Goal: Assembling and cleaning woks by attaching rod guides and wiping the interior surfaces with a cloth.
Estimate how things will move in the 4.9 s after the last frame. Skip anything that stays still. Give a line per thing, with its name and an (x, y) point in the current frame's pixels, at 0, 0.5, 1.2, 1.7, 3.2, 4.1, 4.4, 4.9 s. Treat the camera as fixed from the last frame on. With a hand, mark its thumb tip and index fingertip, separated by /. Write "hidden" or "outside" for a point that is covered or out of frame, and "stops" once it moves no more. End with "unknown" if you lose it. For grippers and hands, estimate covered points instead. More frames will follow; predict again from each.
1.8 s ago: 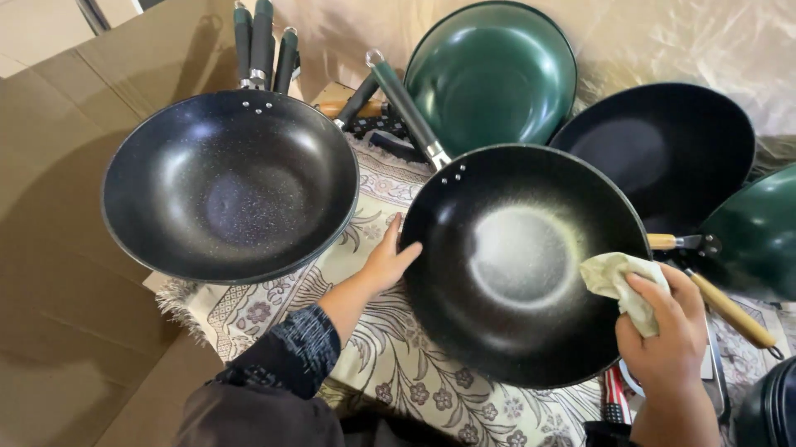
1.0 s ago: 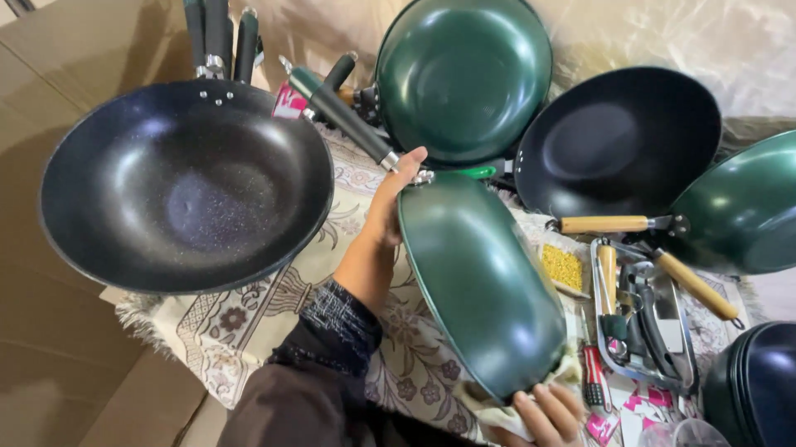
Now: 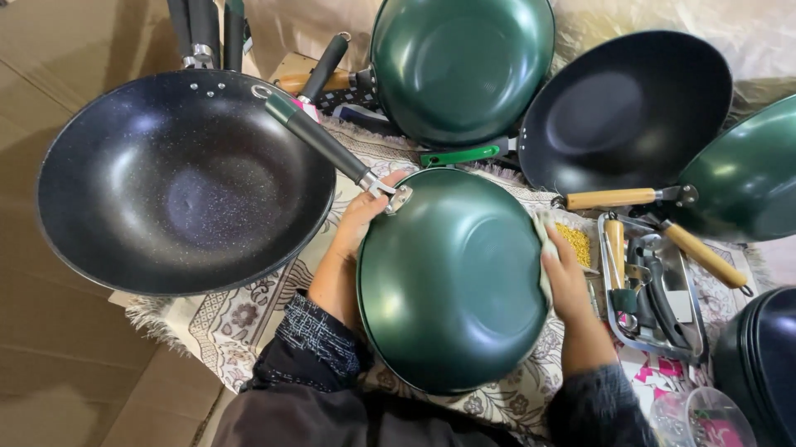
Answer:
green wok with black speckled interior and black handle: (453, 281) (449, 279) (454, 277) (451, 272) (451, 279) (450, 264) (450, 268) (443, 274)
pale green wiping cloth: (545, 251) (454, 253) (506, 188) (457, 286) (516, 206) (454, 349) (543, 314) (463, 178)
right hand: (544, 252)/(545, 224) (414, 310)/(403, 266) (505, 199)/(501, 172) (412, 348)/(406, 303) (520, 206)/(515, 192) (415, 384)/(410, 373) (534, 334)/(555, 303) (466, 197)/(461, 169)

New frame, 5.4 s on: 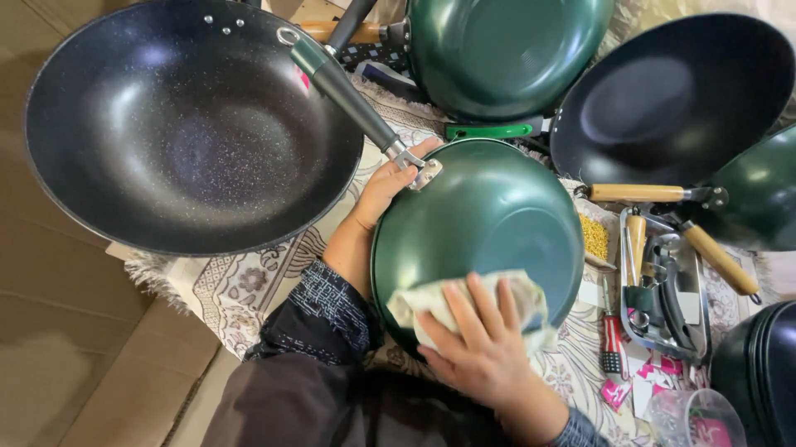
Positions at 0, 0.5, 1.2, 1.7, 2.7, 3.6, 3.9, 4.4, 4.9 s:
green wok with black speckled interior and black handle: (478, 246) (482, 254) (483, 283) (474, 280) (468, 288) (462, 285) (481, 282) (498, 265) (496, 269)
pale green wiping cloth: (470, 305) (584, 278) (422, 131) (372, 101) (402, 131) (383, 109) (413, 143) (629, 281) (589, 245)
left hand: (416, 171)/(428, 147) (428, 183)/(436, 150) (462, 193)/(470, 180) (464, 205)/(471, 187) (466, 199)/(454, 209) (457, 199)/(463, 175) (460, 198)/(464, 175) (451, 188)/(461, 157) (444, 189)/(451, 159)
right hand: (415, 346)/(418, 317) (581, 287)/(595, 258) (433, 142)/(423, 113) (362, 130)/(371, 65) (385, 159)/(404, 109) (366, 139)/(383, 91) (412, 177)/(423, 125) (612, 284)/(648, 259) (592, 266)/(591, 245)

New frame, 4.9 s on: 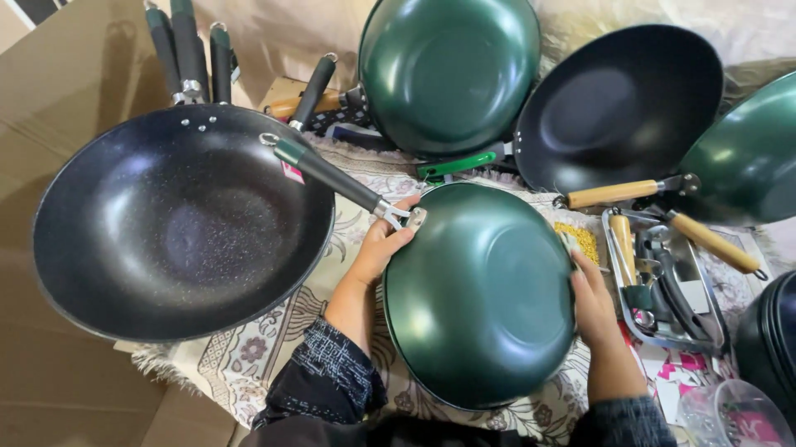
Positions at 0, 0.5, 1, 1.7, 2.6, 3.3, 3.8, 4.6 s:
pale green wiping cloth: (571, 253) (489, 263) (565, 275) (477, 201) (563, 252) (469, 272) (559, 330) (484, 207)
left hand: (414, 229)/(417, 199) (403, 225)/(405, 193) (402, 226)/(403, 192) (396, 219)/(404, 190) (399, 229)/(405, 195) (382, 216)/(403, 189) (396, 229)/(407, 194) (382, 225)/(396, 191)
right hand: (577, 273)/(573, 253) (446, 335)/(436, 288) (555, 313)/(556, 286) (414, 249)/(412, 217) (574, 257)/(566, 240) (396, 335)/(394, 292) (522, 381)/(544, 342) (396, 278)/(399, 238)

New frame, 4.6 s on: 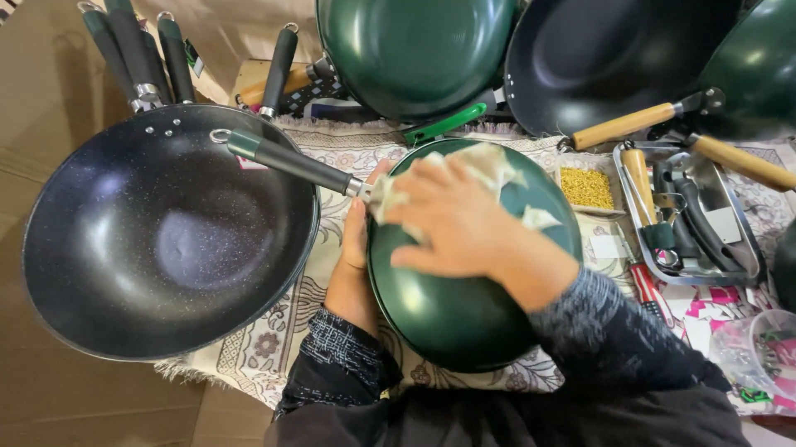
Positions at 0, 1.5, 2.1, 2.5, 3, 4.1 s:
green wok with black speckled interior and black handle: (473, 258) (479, 271) (557, 268) (558, 246) (487, 225) (220, 186)
pale green wiping cloth: (465, 176) (623, 299) stops
left hand: (371, 206)/(381, 166) (364, 214)/(392, 180) (433, 275)/(396, 210) (419, 319)/(376, 264) (357, 371)/(283, 328) (50, 303)/outside
right hand: (387, 263)/(386, 219) (544, 384)/(584, 348) (682, 355)/(713, 325) (685, 309)/(701, 281) (615, 281)/(593, 268) (319, 209)/(312, 174)

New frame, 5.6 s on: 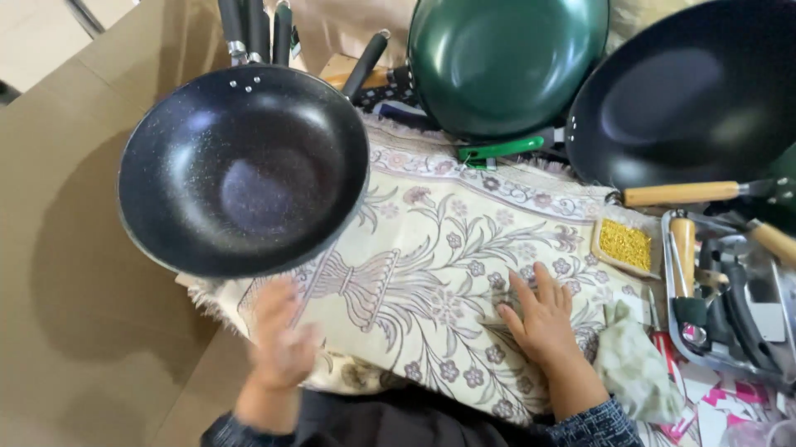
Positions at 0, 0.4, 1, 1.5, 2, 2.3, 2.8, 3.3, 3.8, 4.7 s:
left hand: (314, 321)/(299, 302) (552, 334)/(568, 312) (551, 327)/(565, 299) (547, 325)/(564, 302) (553, 328)/(566, 302) (550, 332)/(565, 300) (544, 335)/(563, 300) (542, 333)/(563, 301) (545, 336)/(565, 306) (755, 416)/(785, 399)
right hand: (502, 307)/(511, 275) (507, 318)/(513, 285) (507, 329)/(521, 289) (519, 320)/(519, 282) (509, 333)/(520, 292) (515, 329)/(522, 289) (517, 326)/(524, 292) (518, 332)/(526, 303) outside outside

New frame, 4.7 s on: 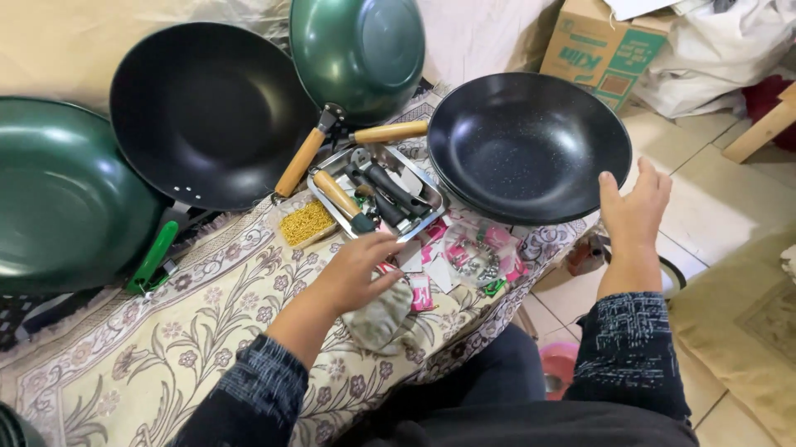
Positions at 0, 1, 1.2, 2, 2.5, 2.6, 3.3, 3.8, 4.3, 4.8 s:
black speckled wok without a handle: (530, 147) (552, 142) (561, 137) (321, 227) (228, 292) (230, 293) (229, 305) (231, 306) (221, 316) (219, 319)
left hand: (401, 275)/(406, 245) (464, 207)/(445, 178) (457, 209)/(439, 180) (231, 306)/(227, 288) (152, 381)/(126, 364) (154, 381)/(127, 364) (128, 385)/(120, 370) (158, 414)/(138, 410) (161, 420)/(122, 413) (162, 421)/(111, 422)
right hand: (607, 175)/(644, 160) (646, 176)/(657, 155) (658, 180)/(668, 156) (425, 256)/(435, 229) (323, 290)/(327, 264) (323, 295)/(327, 271) (314, 293)/(312, 270) (326, 302)/(327, 277) (325, 297)/(321, 303) (322, 306)/(325, 308)

